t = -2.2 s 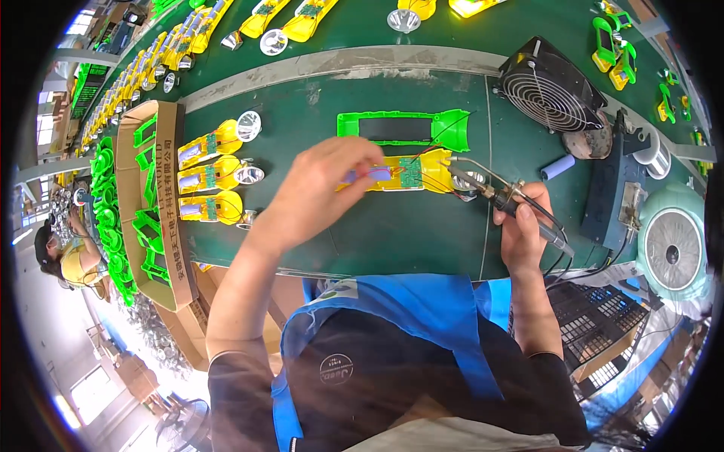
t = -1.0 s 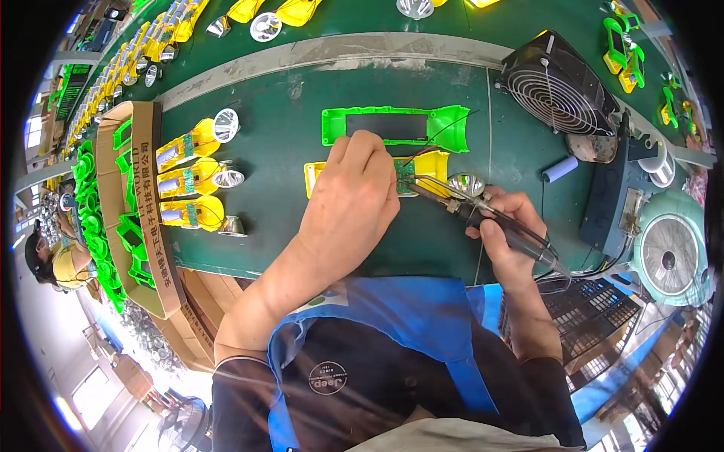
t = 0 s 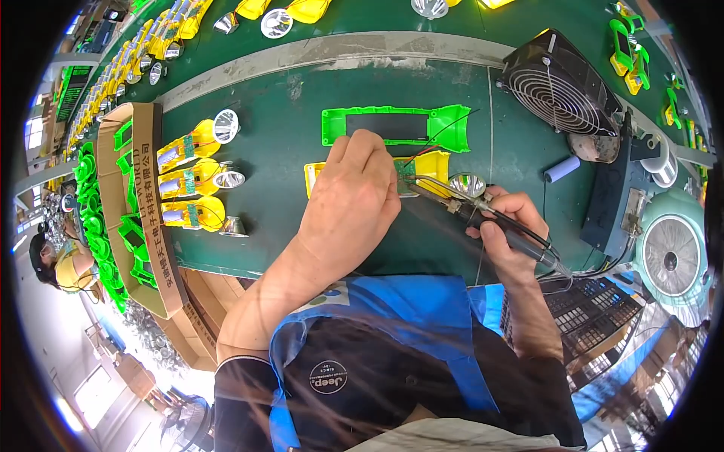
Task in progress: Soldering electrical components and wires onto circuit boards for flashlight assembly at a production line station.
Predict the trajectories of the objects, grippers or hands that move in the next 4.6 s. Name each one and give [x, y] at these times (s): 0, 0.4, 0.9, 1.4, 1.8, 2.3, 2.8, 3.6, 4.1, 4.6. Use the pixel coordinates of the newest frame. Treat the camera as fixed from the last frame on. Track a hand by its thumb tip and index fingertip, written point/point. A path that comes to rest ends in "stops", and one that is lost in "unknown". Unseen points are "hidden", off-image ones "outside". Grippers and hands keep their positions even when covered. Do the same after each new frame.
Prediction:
soldering iron with solder feeder: [486, 218] [494, 210] [519, 195] [531, 137] [483, 174] [485, 171] [486, 177] [518, 182] [473, 141] [509, 177]
green flashlight cover with solar panel: [395, 127] [395, 127] [395, 127] [395, 127] [421, 159] [425, 160] [425, 160] [425, 160] [411, 169] [409, 173]
left hand: [383, 182]/[385, 176] [383, 181]/[387, 173] [383, 182]/[386, 173] [431, 147]/[430, 134] [346, 156]/[347, 156] [370, 160]/[370, 159] [369, 159]/[371, 158] [370, 163]/[374, 158] [414, 186]/[417, 183] [395, 179]/[397, 180]
right hand: [479, 220]/[491, 210] [500, 219]/[504, 204] [522, 210]/[536, 185] [519, 138]/[536, 118] [466, 175]/[481, 154] [480, 159]/[482, 156] [477, 171]/[481, 165] [524, 181]/[524, 168] [477, 138]/[472, 122] [507, 169]/[504, 163]

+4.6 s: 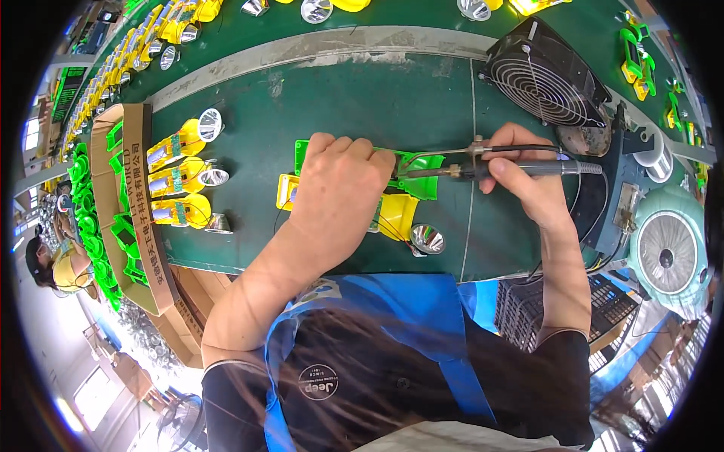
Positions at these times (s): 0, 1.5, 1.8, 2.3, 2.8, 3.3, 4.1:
soldering iron with solder feeder: [492, 169] [494, 169] [486, 159] [522, 173] [600, 208] [525, 215] [477, 185]
right hand: [489, 162]/[488, 155] [496, 159]/[495, 155] [474, 154]/[476, 151] [528, 175]/[531, 162] [594, 199]/[608, 196] [499, 230]/[529, 207] [467, 196]/[481, 171]

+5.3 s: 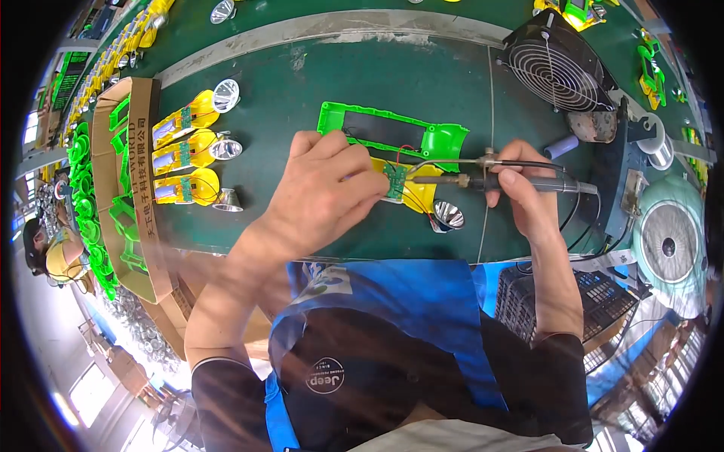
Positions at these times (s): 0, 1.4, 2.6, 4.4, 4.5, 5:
soldering iron with solder feeder: [498, 182] [506, 191] [543, 202] [557, 155] [559, 151] [554, 172]
yellow flashlight body with circuit board: [394, 184] [394, 184] outside outside stops
green flashlight cover with solar panel: [390, 132] [390, 132] outside outside stops
left hand: [371, 194]/[376, 190] [371, 186]/[373, 185] outside [180, 288]/[166, 300] [165, 298]/[147, 310] [140, 222]/[133, 178]
right hand: [500, 171]/[498, 170] [513, 182]/[507, 175] [552, 207]/[541, 195] [571, 172]/[568, 159] [575, 170]/[570, 156] [569, 180]/[561, 164]

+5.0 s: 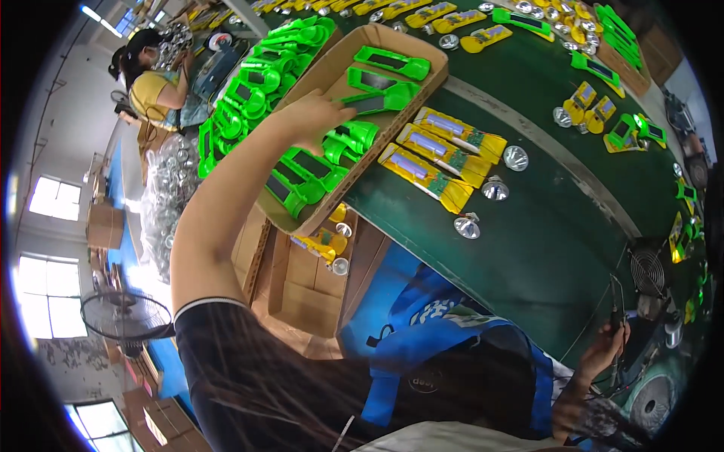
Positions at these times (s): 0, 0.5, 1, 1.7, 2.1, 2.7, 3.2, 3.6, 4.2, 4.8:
soldering iron with solder feeder: [617, 322] [619, 328] [625, 343] [624, 359] [622, 380] [614, 442] [641, 398] [597, 311] [598, 350] [586, 342]
yellow flashlight body with circuit board: [678, 235] [678, 235] [678, 235] [678, 235] [678, 235] [678, 235] [691, 177] [510, 280] [578, 293] [578, 293]
green flashlight cover with solar panel: hidden hidden [562, 239] [569, 286] [588, 286] [594, 312] [594, 312] [582, 296] [587, 267] [587, 267]
green flashlight cover with solar panel: hidden hidden hidden [560, 247] [573, 230] stops
bunch of green flashlight covers: [345, 138] [317, 127] [590, 221] [596, 216] stops
left hand: [313, 151]/[346, 114] [290, 135]/[294, 97] [561, 226]/[594, 200] [559, 264]/[576, 261] [561, 286]/[581, 277] [677, 219]/[678, 205] [684, 177]/[688, 166] [503, 296]/[512, 248] [568, 279]/[582, 271] [558, 293]/[566, 291]
right hand: [623, 329]/[622, 319] [625, 338]/[625, 326] [631, 356]/[629, 344] [629, 373]/[627, 362] [625, 393]/[624, 382] outside/[606, 451] [634, 411]/[638, 401] [594, 313]/[603, 301] [605, 357]/[606, 351] [587, 338]/[589, 337]

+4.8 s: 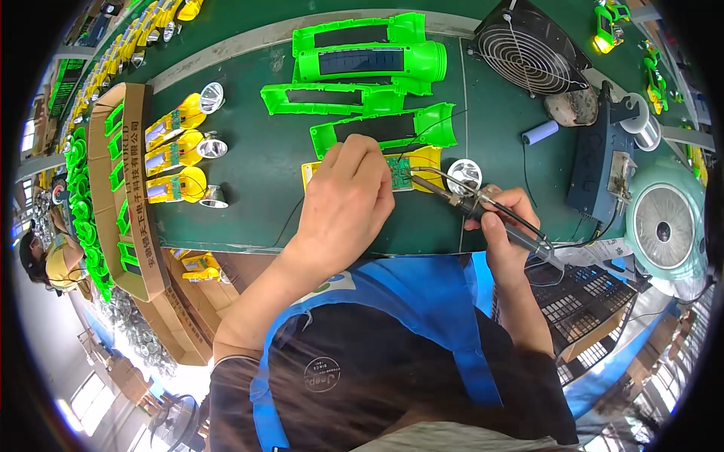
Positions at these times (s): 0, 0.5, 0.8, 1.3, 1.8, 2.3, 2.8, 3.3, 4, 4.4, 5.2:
soldering iron with solder feeder: [486, 217] [487, 220] [486, 216] [523, 184] [490, 150] [512, 176] [476, 166] [477, 172] [475, 174] [495, 170] [506, 167]
green flashlight cover with solar panel: [385, 130] [385, 130] [385, 130] [385, 130] [378, 127] [416, 158] stops
left hand: [380, 184]/[382, 178] [380, 185]/[380, 179] [379, 183]/[379, 179] [380, 183]/[379, 176] [416, 166]/[414, 150] [349, 155]/[352, 147] [358, 157]/[364, 149] stops
right hand: [482, 213]/[489, 206] [476, 215]/[484, 208] [484, 214]/[490, 206] [523, 198]/[536, 177] [470, 154]/[496, 131] [496, 182]/[516, 163] [471, 155]/[475, 154] [469, 162]/[474, 159] [467, 170]/[471, 161] [499, 165]/[498, 157] [518, 173]/[514, 159]

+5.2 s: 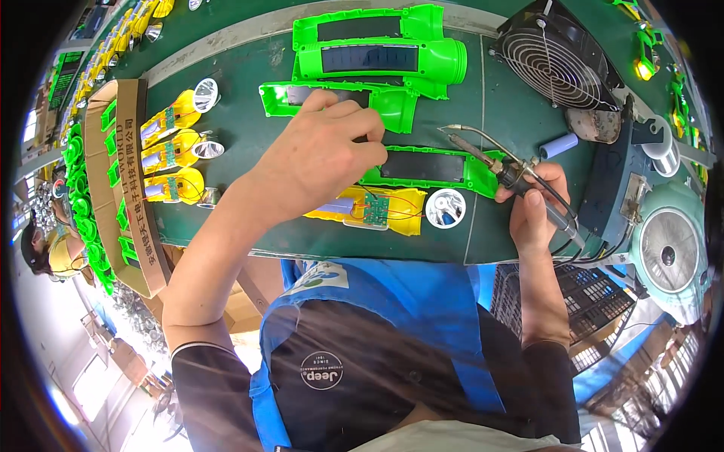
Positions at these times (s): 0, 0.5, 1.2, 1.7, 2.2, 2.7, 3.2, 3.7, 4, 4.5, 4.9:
soldering iron with solder feeder: [520, 183] [527, 153] [529, 178] [524, 168] [548, 180] [523, 174] [541, 189] [494, 203] [516, 189] [529, 207] [513, 210]
green flashlight cover with solar panel: [428, 167] [443, 169] [432, 164] [430, 166] [431, 166] [432, 165] [434, 168] [438, 167] [432, 164] [401, 158] [401, 158]
left hand: [358, 163]/[367, 159] [410, 201]/[415, 198] [403, 170]/[406, 170] [406, 165]/[405, 169] unknown
right hand: [532, 192]/[529, 173] [536, 164]/[531, 139] [530, 168]/[527, 163] [513, 165]/[514, 158] [554, 186]/[550, 172] [517, 165]/[517, 161] [539, 179]/[537, 173] [471, 210]/[496, 186] [511, 211]/[522, 173] [539, 218]/[538, 195] [517, 202]/[511, 193]

